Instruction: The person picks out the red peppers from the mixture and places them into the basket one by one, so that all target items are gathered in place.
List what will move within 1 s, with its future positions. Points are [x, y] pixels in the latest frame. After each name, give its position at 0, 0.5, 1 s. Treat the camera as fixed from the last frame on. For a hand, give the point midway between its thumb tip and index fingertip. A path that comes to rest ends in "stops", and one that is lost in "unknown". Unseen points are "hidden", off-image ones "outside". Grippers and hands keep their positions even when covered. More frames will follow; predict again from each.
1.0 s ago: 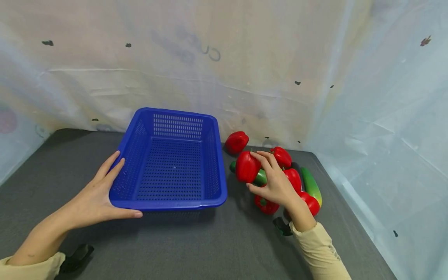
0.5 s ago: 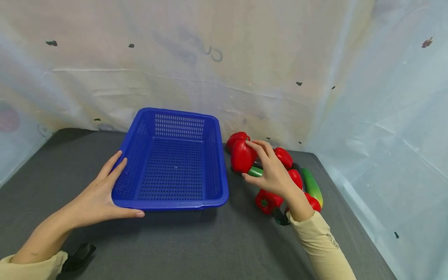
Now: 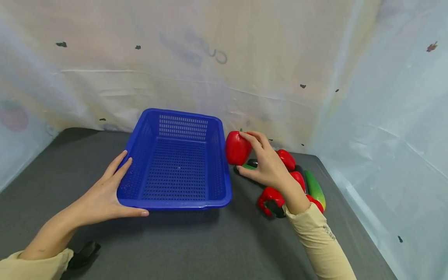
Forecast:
red bell pepper: [238, 148] [225, 140] [209, 132]
right hand: [236, 150] [222, 142] [206, 135]

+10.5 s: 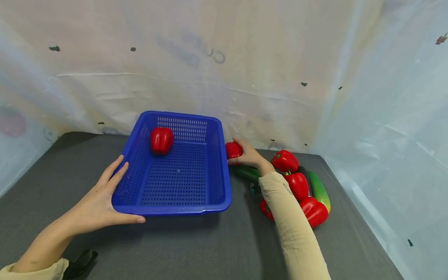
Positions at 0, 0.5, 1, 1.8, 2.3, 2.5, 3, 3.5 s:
red bell pepper: [233, 152] [234, 152] [238, 146] [240, 137] [238, 130] [237, 127] [230, 121] [220, 118]
right hand: [228, 149] [229, 151] [233, 146] [235, 136] [233, 129] [232, 126] [225, 120] [214, 118]

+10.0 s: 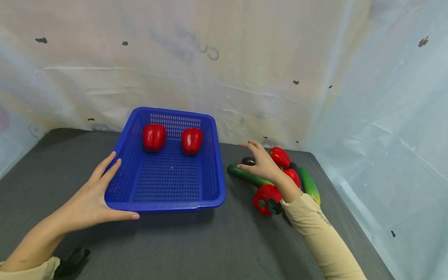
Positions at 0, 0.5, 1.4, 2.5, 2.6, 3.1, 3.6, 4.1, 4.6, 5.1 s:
large red bell pepper: [293, 177] [293, 177] [293, 177] [293, 177] [293, 177] [293, 177] [281, 181] [282, 181] [285, 175] [284, 170]
right hand: [236, 156] [245, 159] [264, 165] [277, 177] [278, 178] [280, 180] [280, 182] [280, 181] [284, 175] [284, 171]

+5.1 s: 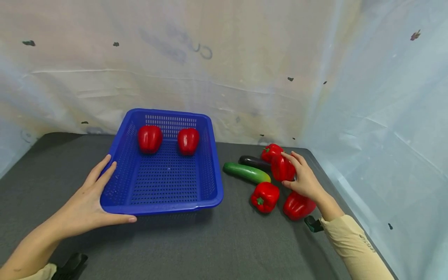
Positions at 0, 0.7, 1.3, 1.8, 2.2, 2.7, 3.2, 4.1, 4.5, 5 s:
large red bell pepper: [283, 167] [279, 160] [269, 155] [258, 152] [250, 150] [235, 145] [221, 139] [199, 131] [188, 130] [177, 132]
right hand: [281, 168] [277, 161] [266, 156] [255, 153] [247, 152] [232, 147] [219, 140] [195, 130] [185, 129] [172, 131]

